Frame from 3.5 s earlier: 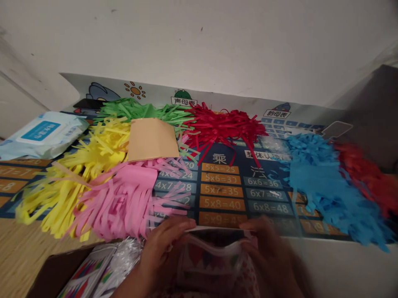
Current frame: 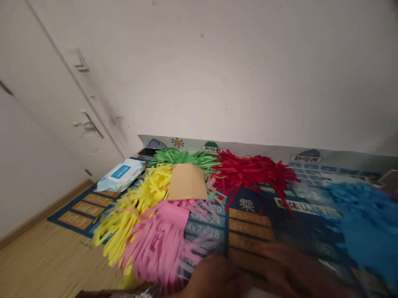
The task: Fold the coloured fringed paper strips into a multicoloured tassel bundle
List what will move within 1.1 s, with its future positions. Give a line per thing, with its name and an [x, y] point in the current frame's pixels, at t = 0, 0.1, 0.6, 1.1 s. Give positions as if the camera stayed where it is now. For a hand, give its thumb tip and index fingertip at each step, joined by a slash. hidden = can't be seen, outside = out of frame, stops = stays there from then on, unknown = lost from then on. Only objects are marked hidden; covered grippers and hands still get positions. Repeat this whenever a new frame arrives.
clear plastic packet with bunting picture card: [256, 294] [236, 280] stops
tan paper sheet: [187, 182] [187, 182] [188, 186] [230, 177]
left hand: [240, 284]/[241, 279] [225, 254]/[229, 244] [189, 159]/[187, 158] [205, 148]/[200, 149]
right hand: [263, 260]/[255, 245] [248, 242]/[242, 235] [232, 225]/[230, 228] [252, 225]/[256, 206]

